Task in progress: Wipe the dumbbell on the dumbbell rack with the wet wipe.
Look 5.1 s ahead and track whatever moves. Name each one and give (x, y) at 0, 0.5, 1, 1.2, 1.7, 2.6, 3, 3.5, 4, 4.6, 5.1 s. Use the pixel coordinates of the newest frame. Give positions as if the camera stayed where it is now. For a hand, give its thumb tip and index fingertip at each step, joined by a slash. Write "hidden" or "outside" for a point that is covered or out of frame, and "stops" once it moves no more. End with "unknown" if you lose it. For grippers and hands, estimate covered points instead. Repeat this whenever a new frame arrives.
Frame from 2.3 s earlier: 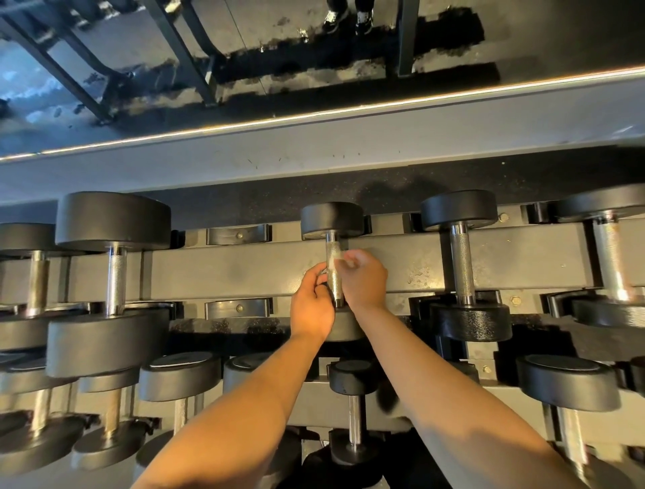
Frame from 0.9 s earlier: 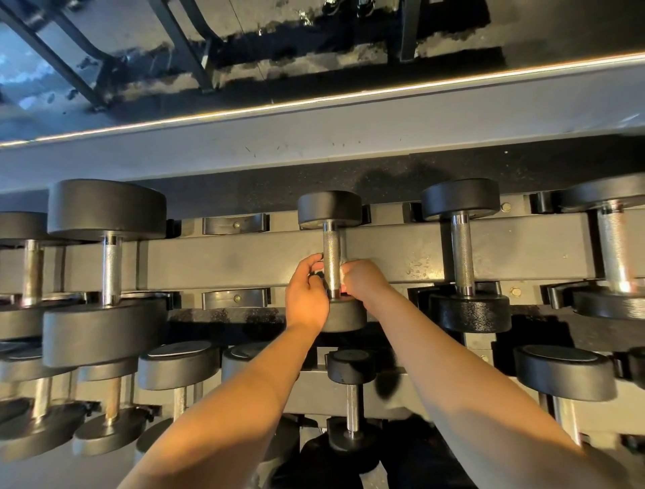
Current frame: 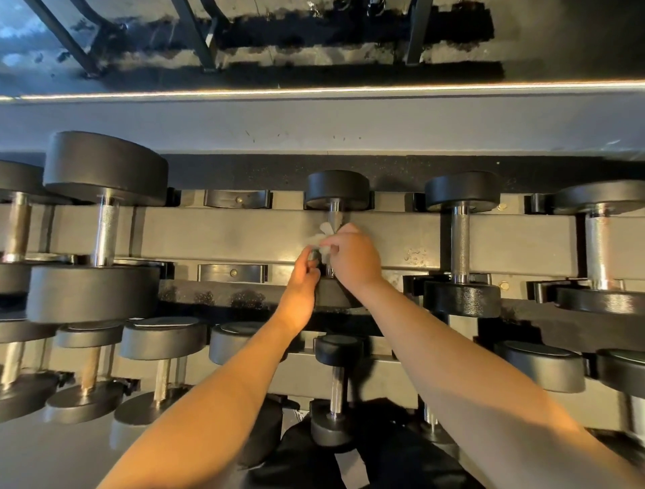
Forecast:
white wet wipe: (324, 237) (329, 224) (333, 234) (337, 219) (323, 241) (337, 216) (339, 239) (330, 246) (327, 353) (338, 432) (345, 485)
left hand: (320, 268)/(314, 245) (320, 268)/(319, 239) (322, 224)/(330, 222) (340, 214)/(336, 214) (325, 252)/(320, 261) (348, 216)/(341, 216) (347, 248)/(336, 256) (330, 262)/(325, 281) (334, 386)/(323, 350) (325, 477)/(317, 468) outside/(334, 484)
right hand: (333, 246)/(320, 243) (347, 233)/(337, 226) (353, 249)/(344, 238) (358, 243)/(350, 234) (361, 244)/(343, 238) (366, 240)/(347, 241) (365, 241)/(345, 252) (355, 254)/(344, 249) (319, 368)/(322, 342) (331, 488)/(325, 484) (360, 487)/(369, 459)

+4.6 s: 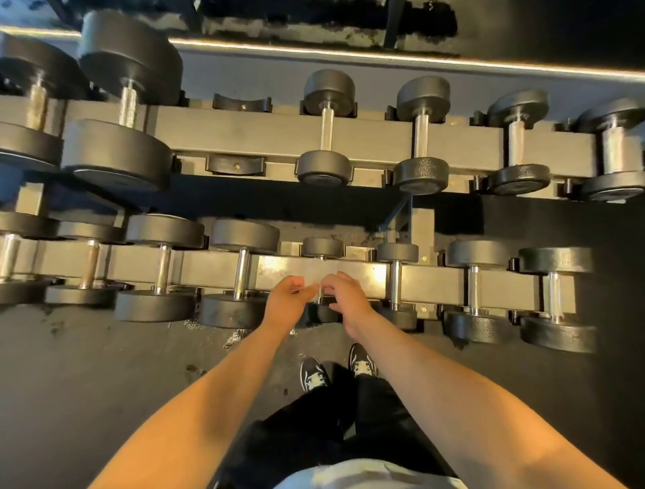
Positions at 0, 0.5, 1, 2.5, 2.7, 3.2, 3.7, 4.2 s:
white wet wipe: (327, 255) (330, 308) (324, 291) hidden (324, 268) (318, 264) (316, 283) (323, 263)
left hand: (317, 285)/(310, 287) (328, 313)/(321, 310) (320, 288)/(318, 280) (315, 271)/(316, 265) (326, 276)/(320, 260) (321, 276)/(321, 261) (313, 296)/(320, 280) (302, 294)/(308, 286)
right hand: (323, 283)/(319, 279) (341, 309)/(348, 292) (329, 284)/(325, 282) (335, 270)/(330, 266) (333, 278)/(331, 271) (329, 292)/(327, 284) (321, 289)/(321, 275) (323, 265)/(326, 263)

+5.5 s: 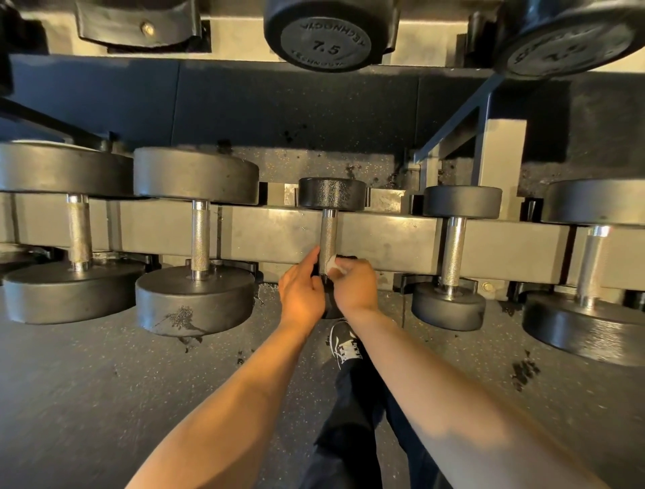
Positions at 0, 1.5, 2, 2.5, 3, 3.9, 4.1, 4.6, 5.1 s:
white wet wipe: (334, 265) (334, 233) (316, 275) (318, 220) (326, 219) (335, 233) (327, 268) (332, 227) (327, 244)
left hand: (310, 280)/(316, 249) (308, 278)/(312, 250) (324, 288)/(327, 263) (317, 222)/(326, 237) (325, 225)/(316, 222) (334, 236)/(328, 241) (327, 274)/(319, 277) (328, 231)/(321, 235) (315, 251)/(311, 243)
right hand: (338, 270)/(331, 262) (338, 232)/(326, 238) (323, 263)/(312, 265) (329, 275)/(329, 259) (332, 278)/(335, 254) (337, 277)/(344, 256) (339, 277)/(343, 254) stops

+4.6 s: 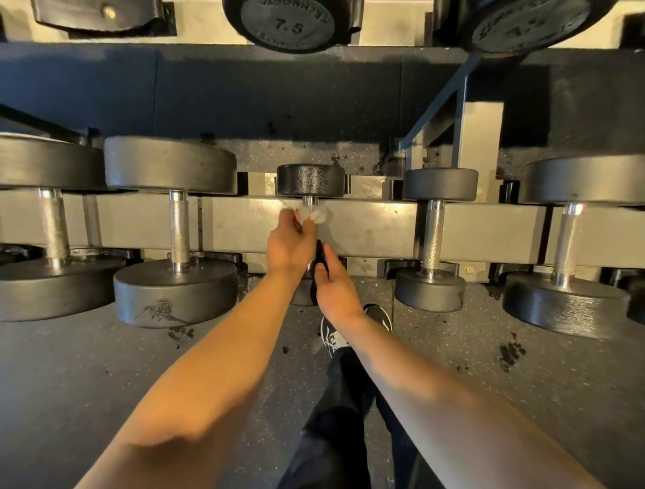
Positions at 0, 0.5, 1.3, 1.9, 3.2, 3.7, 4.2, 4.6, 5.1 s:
white wet wipe: (311, 215) (308, 232) (315, 252) (286, 268) outside outside outside outside outside
left hand: (308, 218)/(302, 223) (295, 238)/(292, 231) (298, 251)/(285, 238) (232, 262)/(251, 288) outside outside outside outside outside
right hand: (319, 264)/(325, 241) (323, 261)/(326, 239) (321, 262)/(323, 241) (328, 282)/(313, 251) outside outside outside outside outside

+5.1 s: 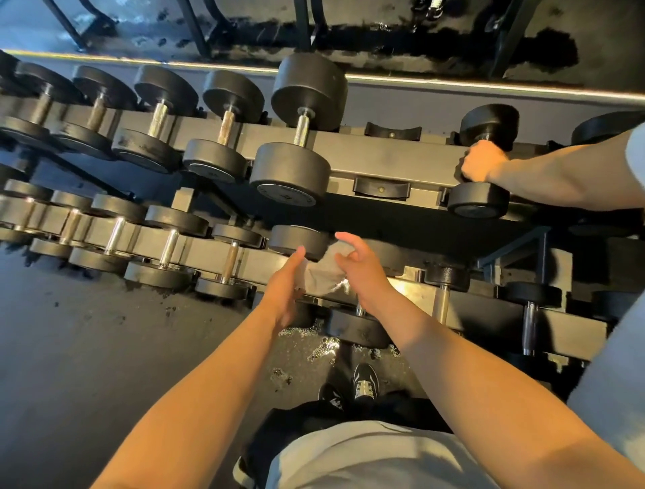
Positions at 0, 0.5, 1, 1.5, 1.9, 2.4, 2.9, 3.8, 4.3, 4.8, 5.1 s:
white wet wipe: (324, 272) (307, 274) (310, 273) (314, 260) (314, 257) (319, 258) (325, 262) (368, 274) (361, 272) (359, 292) (362, 296)
left hand: (312, 251)/(316, 265) (286, 281)/(288, 272) (294, 265)/(286, 250) (299, 270)/(297, 254) (304, 263)/(304, 258) (314, 246)/(327, 246) (314, 255)/(311, 249) (368, 278)/(372, 274) (358, 278)/(362, 275) (356, 293)/(361, 293) (358, 297)/(362, 297)
right hand: (341, 254)/(335, 234) (335, 253)/(324, 239) (322, 265)/(317, 224) (323, 265)/(321, 230) (327, 249)/(319, 245) (325, 255)/(318, 246) (333, 257)/(334, 247) (371, 293)/(370, 279) (371, 305)/(368, 290) (374, 306)/(371, 292) (375, 304)/(372, 294)

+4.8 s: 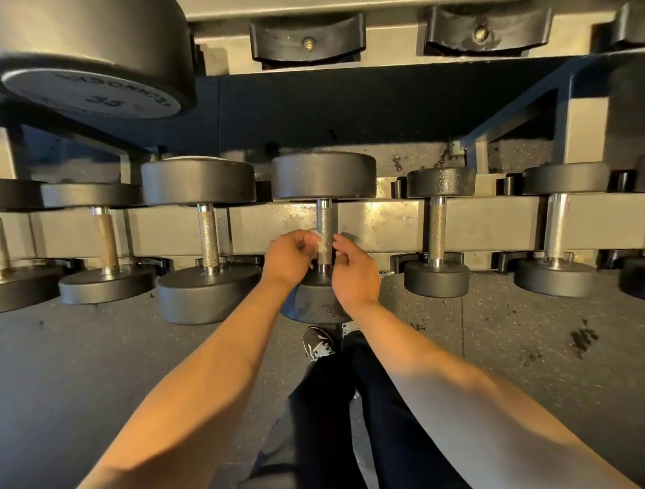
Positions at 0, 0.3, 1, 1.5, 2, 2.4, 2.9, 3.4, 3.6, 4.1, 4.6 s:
white wet wipe: (316, 240) (322, 245) (327, 247) (324, 219) (322, 240) (336, 209) (335, 209) (337, 211) (338, 219) (331, 211) (317, 263)
left hand: (311, 242)/(320, 241) (316, 248)/(322, 246) (316, 257)/(322, 246) (297, 256)/(308, 234) (294, 255)/(308, 235) (296, 250)/(310, 237) (285, 240)/(308, 236) (280, 241)/(304, 238) (288, 245)/(309, 239) (291, 246)/(310, 239) (299, 244)/(311, 242)
right hand: (343, 257)/(333, 236) (343, 254)/(336, 236) (318, 251)/(324, 242) (321, 228)/(319, 225) (326, 243)/(317, 233) (338, 219)/(331, 208) (330, 208)/(325, 208) (340, 207)/(336, 205) (338, 220)/(335, 224) (326, 211)/(324, 213) (322, 266)/(322, 262)

